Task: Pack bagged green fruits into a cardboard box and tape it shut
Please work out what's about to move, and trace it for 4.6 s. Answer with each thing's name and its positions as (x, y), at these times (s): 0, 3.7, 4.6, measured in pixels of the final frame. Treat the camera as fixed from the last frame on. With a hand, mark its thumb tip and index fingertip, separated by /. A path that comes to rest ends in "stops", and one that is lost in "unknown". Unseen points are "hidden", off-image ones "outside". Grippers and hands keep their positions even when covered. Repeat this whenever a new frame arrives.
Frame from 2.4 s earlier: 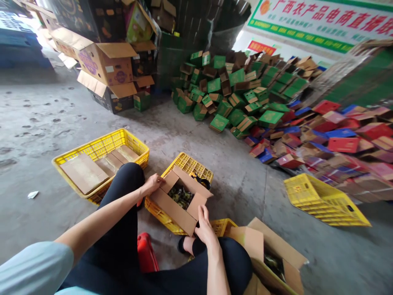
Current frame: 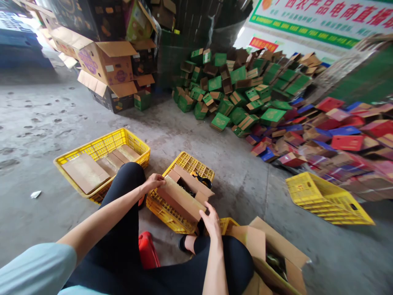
left hand: (167, 182)/(165, 182) (167, 180)/(169, 177) (169, 177)/(168, 172)

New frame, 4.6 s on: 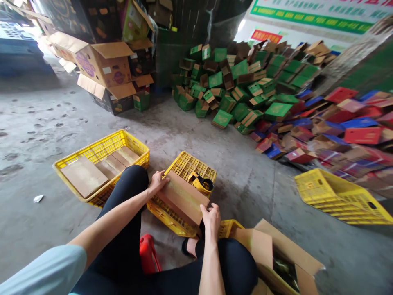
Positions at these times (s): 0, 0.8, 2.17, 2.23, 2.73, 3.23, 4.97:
left hand: (168, 179)/(167, 173) (167, 180)/(169, 174) (169, 180)/(167, 177) (169, 180)/(168, 178) (169, 180)/(169, 176) (170, 181)/(169, 174) (164, 207)/(182, 181)
right hand: (203, 205)/(209, 204) (202, 207)/(202, 209) (193, 211)/(203, 210) (192, 210)/(205, 206) (185, 214)/(191, 194) (186, 211)/(189, 194) (203, 203)/(207, 198)

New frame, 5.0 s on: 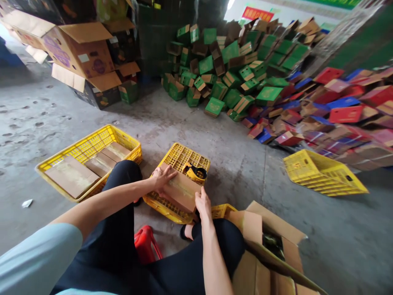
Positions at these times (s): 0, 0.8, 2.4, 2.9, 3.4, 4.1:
left hand: (160, 199)/(177, 172) (166, 185)/(161, 161) unknown
right hand: (198, 191)/(202, 186) (181, 201)/(197, 185) (189, 188)/(198, 189) (191, 189)/(196, 188) (195, 186)/(204, 187) (195, 183)/(206, 188)

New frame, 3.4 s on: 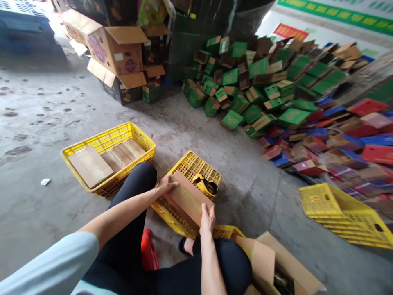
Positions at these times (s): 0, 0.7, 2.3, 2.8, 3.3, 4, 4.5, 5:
yellow tape dispenser: (206, 187) (206, 187) (206, 187) (206, 187) (206, 187) (206, 184) (205, 174) (189, 190)

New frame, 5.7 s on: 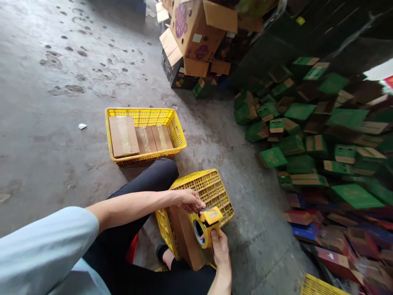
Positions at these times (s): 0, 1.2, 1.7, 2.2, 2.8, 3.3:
yellow tape dispenser: (206, 225) hidden (206, 223) (204, 223) (202, 223) (199, 219)
left hand: (210, 209)/(202, 208) (203, 205)/(201, 205) (202, 202)/(201, 202) (199, 194)/(197, 195) (186, 181)/(186, 181) (182, 181)/(182, 182)

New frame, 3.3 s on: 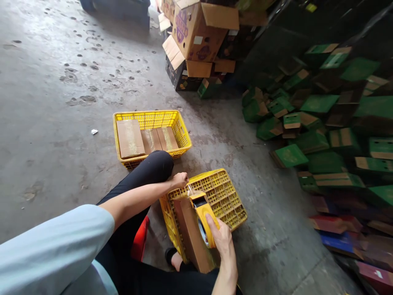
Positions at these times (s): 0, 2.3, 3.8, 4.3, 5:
small brown cardboard box: (193, 233) (200, 240) (208, 239) (207, 240) (207, 244)
yellow tape dispenser: (205, 220) (208, 227) (219, 245) (217, 243) (221, 264)
left hand: (187, 181)/(187, 182) (194, 216)/(202, 195) (194, 228)/(208, 207) (193, 233)/(212, 209) (190, 231)/(210, 210)
right hand: (207, 213)/(206, 225) (208, 219)/(209, 230) (220, 236)/(220, 250) (220, 235)/(218, 248) (222, 258)/(220, 269)

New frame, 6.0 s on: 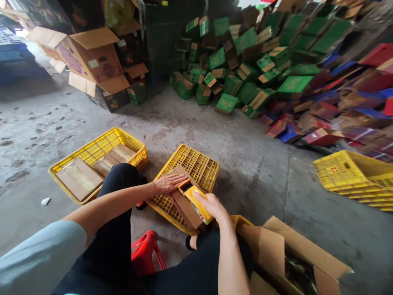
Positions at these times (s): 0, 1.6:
right hand: (193, 191)/(196, 204) (200, 198)/(202, 211)

